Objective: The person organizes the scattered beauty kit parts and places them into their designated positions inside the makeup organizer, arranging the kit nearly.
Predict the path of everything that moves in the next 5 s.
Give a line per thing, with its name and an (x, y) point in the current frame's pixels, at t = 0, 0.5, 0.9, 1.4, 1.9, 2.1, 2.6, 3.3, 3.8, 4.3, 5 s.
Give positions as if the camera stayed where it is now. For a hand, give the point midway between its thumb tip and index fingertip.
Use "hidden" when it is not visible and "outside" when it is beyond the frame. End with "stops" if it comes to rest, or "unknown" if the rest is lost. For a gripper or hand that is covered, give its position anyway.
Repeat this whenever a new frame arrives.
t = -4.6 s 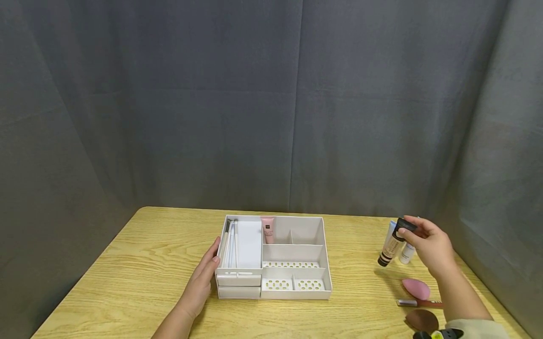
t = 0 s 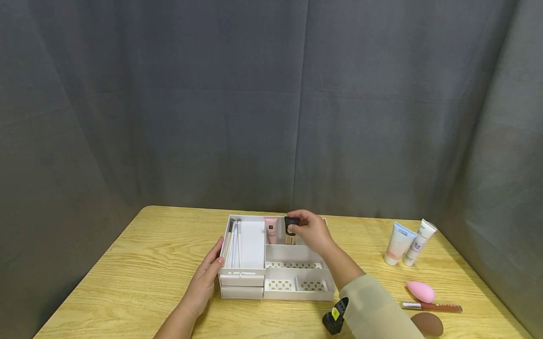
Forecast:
right hand: (288, 218) (288, 219) (290, 216) (302, 213) (324, 209) (336, 208) (369, 209) (396, 215) (399, 220) (395, 224) (394, 228)

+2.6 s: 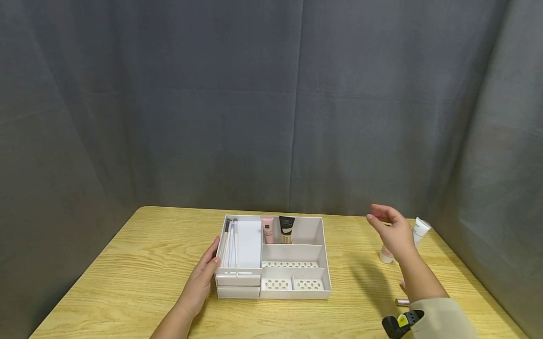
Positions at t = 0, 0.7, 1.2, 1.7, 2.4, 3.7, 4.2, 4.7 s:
blue and pink cream tube: (387, 253) (387, 253) (387, 253) (387, 253) (392, 243) (379, 238) (370, 229) (357, 222)
right hand: (364, 208) (391, 214) (394, 219) (390, 223) (389, 227) (379, 220) (373, 211) (360, 204)

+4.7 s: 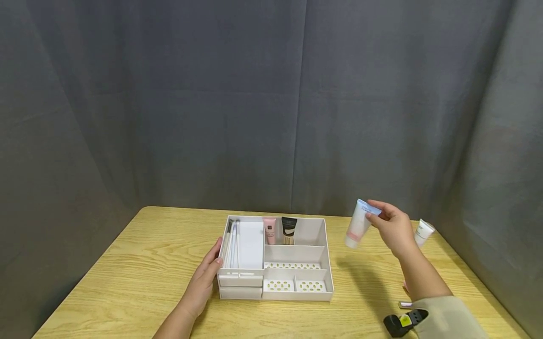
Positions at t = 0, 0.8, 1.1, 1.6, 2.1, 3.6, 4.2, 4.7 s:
blue and pink cream tube: (360, 223) (336, 218) (329, 217) (314, 220) (308, 226) (302, 234) stops
right hand: (363, 205) (340, 200) (332, 199) (317, 203) (310, 210) (302, 223) (304, 222) (314, 217)

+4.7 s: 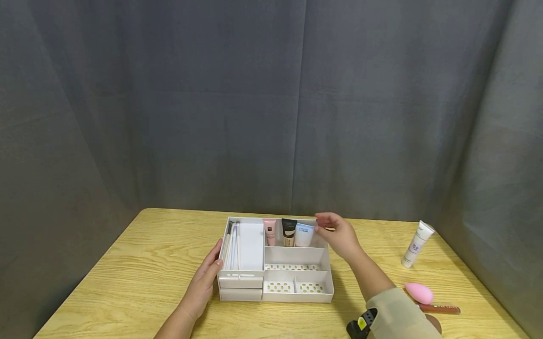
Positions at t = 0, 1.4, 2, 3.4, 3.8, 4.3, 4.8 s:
slim white cream tube: (417, 244) (417, 244) (417, 244) (417, 244) (417, 243) (415, 245) (402, 239)
right hand: (314, 219) (386, 210) (410, 211) (414, 223) (415, 224) (414, 225) (401, 219)

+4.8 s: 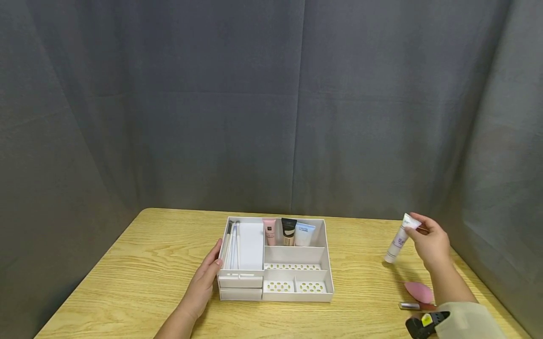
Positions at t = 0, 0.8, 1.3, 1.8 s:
slim white cream tube: (400, 238) (377, 224) (358, 215) (342, 208)
right hand: (401, 218) (379, 203) (361, 194) (347, 189)

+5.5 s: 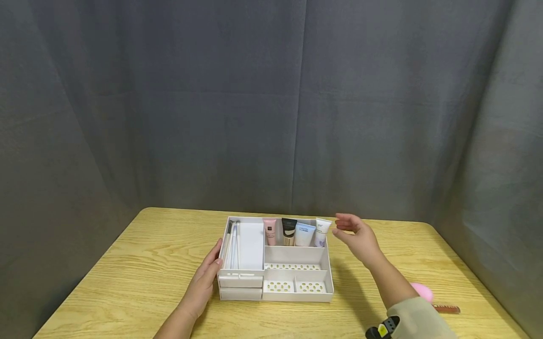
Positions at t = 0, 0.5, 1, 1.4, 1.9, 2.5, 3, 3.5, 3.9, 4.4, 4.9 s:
lip gloss with silver cap: (444, 309) (444, 309) (444, 309) (444, 309) (444, 309) (444, 309) (444, 309) (444, 309) (436, 310) (434, 310) (429, 302)
right hand: (332, 219) (355, 224) (377, 236) (395, 248) (415, 264) (432, 278) (439, 287) (434, 292) (432, 297) (430, 302) (426, 295)

